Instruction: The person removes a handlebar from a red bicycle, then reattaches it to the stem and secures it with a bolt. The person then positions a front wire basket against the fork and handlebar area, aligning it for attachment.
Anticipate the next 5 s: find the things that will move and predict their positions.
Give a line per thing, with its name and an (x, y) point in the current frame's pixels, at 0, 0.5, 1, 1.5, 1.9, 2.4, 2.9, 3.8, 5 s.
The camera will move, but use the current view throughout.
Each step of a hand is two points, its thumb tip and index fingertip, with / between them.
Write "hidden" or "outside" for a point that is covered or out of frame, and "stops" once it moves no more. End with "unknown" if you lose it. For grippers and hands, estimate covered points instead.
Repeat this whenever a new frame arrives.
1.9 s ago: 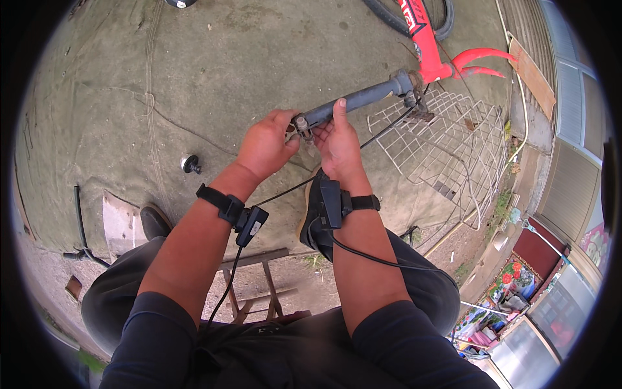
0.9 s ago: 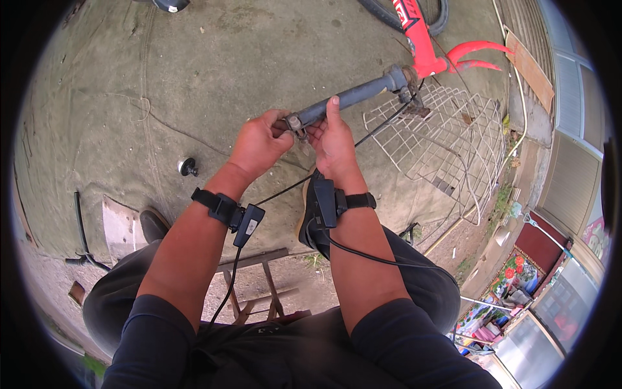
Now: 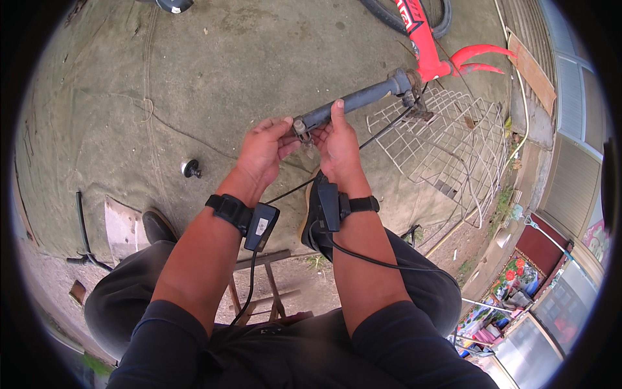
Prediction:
left hand: (288, 117)/(292, 119) (289, 124)/(295, 120) (292, 124)/(294, 122) (284, 129)/(287, 124) (286, 127)/(290, 125) (283, 131)/(292, 129) (296, 135)/(292, 125) (287, 126)/(287, 121) (296, 118)/(290, 122)
right hand: (341, 100)/(316, 114) (341, 100)/(316, 114) (340, 104)/(313, 117) (340, 107)/(313, 119) (340, 107)/(312, 119) (340, 107)/(312, 119) (334, 107)/(313, 119) (342, 98)/(334, 107) (294, 143)/(299, 139)

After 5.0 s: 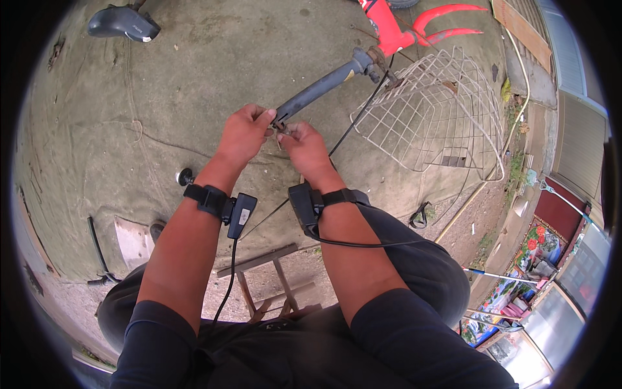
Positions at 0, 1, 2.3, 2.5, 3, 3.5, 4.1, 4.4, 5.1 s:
small metal clamp piece: (269, 121) (266, 117) (249, 130) (246, 136) (242, 159) (238, 167) stops
left hand: (273, 111)/(270, 117) (272, 115)/(270, 111) (261, 127)/(255, 138) (258, 134)/(253, 143) (252, 159)/(248, 166) (249, 166)/(247, 172) stops
right hand: (279, 136)/(284, 132) (279, 137)/(287, 133) (281, 135)/(289, 133) (280, 136)/(289, 134) (279, 137)/(288, 135) (283, 136)/(289, 133) (281, 134)/(288, 131) (281, 135)/(287, 131) (278, 124)/(279, 131)

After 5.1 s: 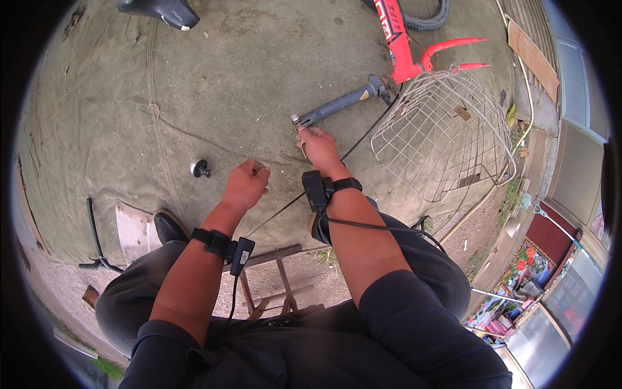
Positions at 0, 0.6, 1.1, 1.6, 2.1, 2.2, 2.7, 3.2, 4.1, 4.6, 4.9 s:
red bicycle frame with grey stem: (340, 103) (344, 104) (343, 106) (342, 106) (350, 104) (353, 102) (361, 102) stops
wire basket: (447, 134) (448, 135) (448, 143) (447, 144) (445, 146) (443, 147) (445, 150) stops
left hand: (267, 169)/(264, 173) (274, 162)/(264, 158) (297, 136)/(293, 120) (297, 133)/(291, 121) (298, 138)/(290, 122) (300, 144)/(289, 128) (308, 143)/(293, 142) (305, 153)/(290, 138) (305, 144)/(302, 126) (314, 147)/(304, 129) (314, 148)/(302, 129)
right hand: (298, 126)/(297, 133) (301, 133)/(295, 133) (297, 140)/(291, 135) (295, 141)/(290, 135) (342, 85)/(337, 96) (342, 86)/(337, 98) (346, 84)/(344, 95) (349, 85)/(347, 93) stops

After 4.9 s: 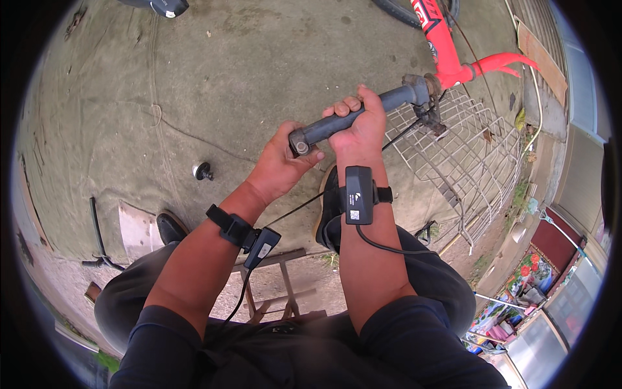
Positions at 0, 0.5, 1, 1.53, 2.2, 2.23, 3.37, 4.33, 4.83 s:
red bicycle frame with grey stem: (375, 104) (360, 113) (355, 112) (354, 112) (355, 114) (355, 114) (352, 113) stops
wire basket: (461, 158) (458, 162) (465, 175) (465, 175) (462, 172) (462, 173) (462, 179) (455, 176) (455, 177)
left hand: (322, 153)/(309, 133) (318, 150)/(308, 133) (316, 148)/(320, 147) (296, 147)/(301, 134) (299, 136)/(304, 132) (300, 136)/(303, 132) (295, 135)/(290, 135) (289, 132)/(293, 124) (293, 145)/(297, 126)
right hand: (363, 85)/(361, 93) (362, 84)/(362, 95) (368, 80)/(360, 98) (372, 78)/(361, 98) stops

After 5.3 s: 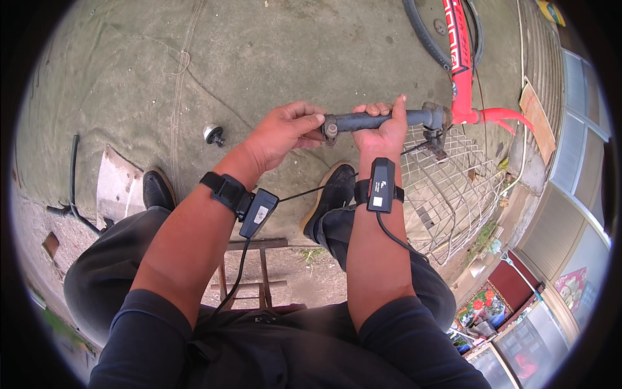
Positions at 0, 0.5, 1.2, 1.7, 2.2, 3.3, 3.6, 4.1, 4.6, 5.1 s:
left hand: (319, 120)/(325, 117) (320, 119)/(325, 115) (325, 131)/(326, 120) (324, 129)/(321, 118) (314, 133)/(313, 121) (316, 133)/(313, 133) (314, 133)/(315, 132) (316, 133)/(320, 132) (318, 135)/(319, 134) (319, 117)/(322, 130)

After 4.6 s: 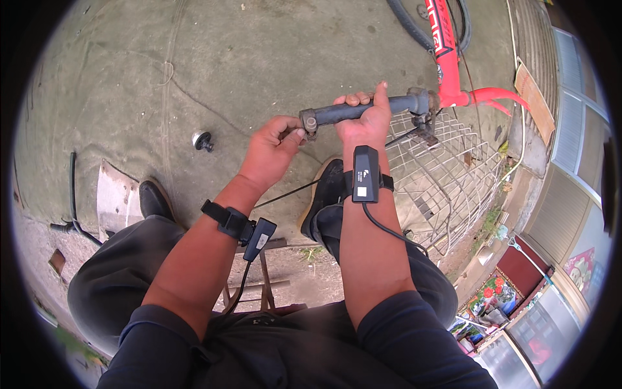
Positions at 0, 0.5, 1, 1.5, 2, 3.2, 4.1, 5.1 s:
red bicycle frame with grey stem: (360, 109) (360, 109) (360, 108) (358, 107) (357, 109) (366, 98) stops
wire basket: (442, 181) (443, 180) (443, 178) (442, 177) (443, 174) (438, 165) stops
left hand: (301, 131)/(303, 130) (301, 113)/(306, 126) (297, 112)/(302, 123) (295, 112)/(300, 123) (299, 121)/(299, 108) (148, 83)/(164, 62) (87, 292)/(88, 256) unknown
right hand: (388, 84)/(370, 99) (386, 85)/(371, 99) (385, 83)/(369, 98) (383, 83)/(368, 98) (384, 83)/(369, 99) (460, 89)/(434, 79) unknown

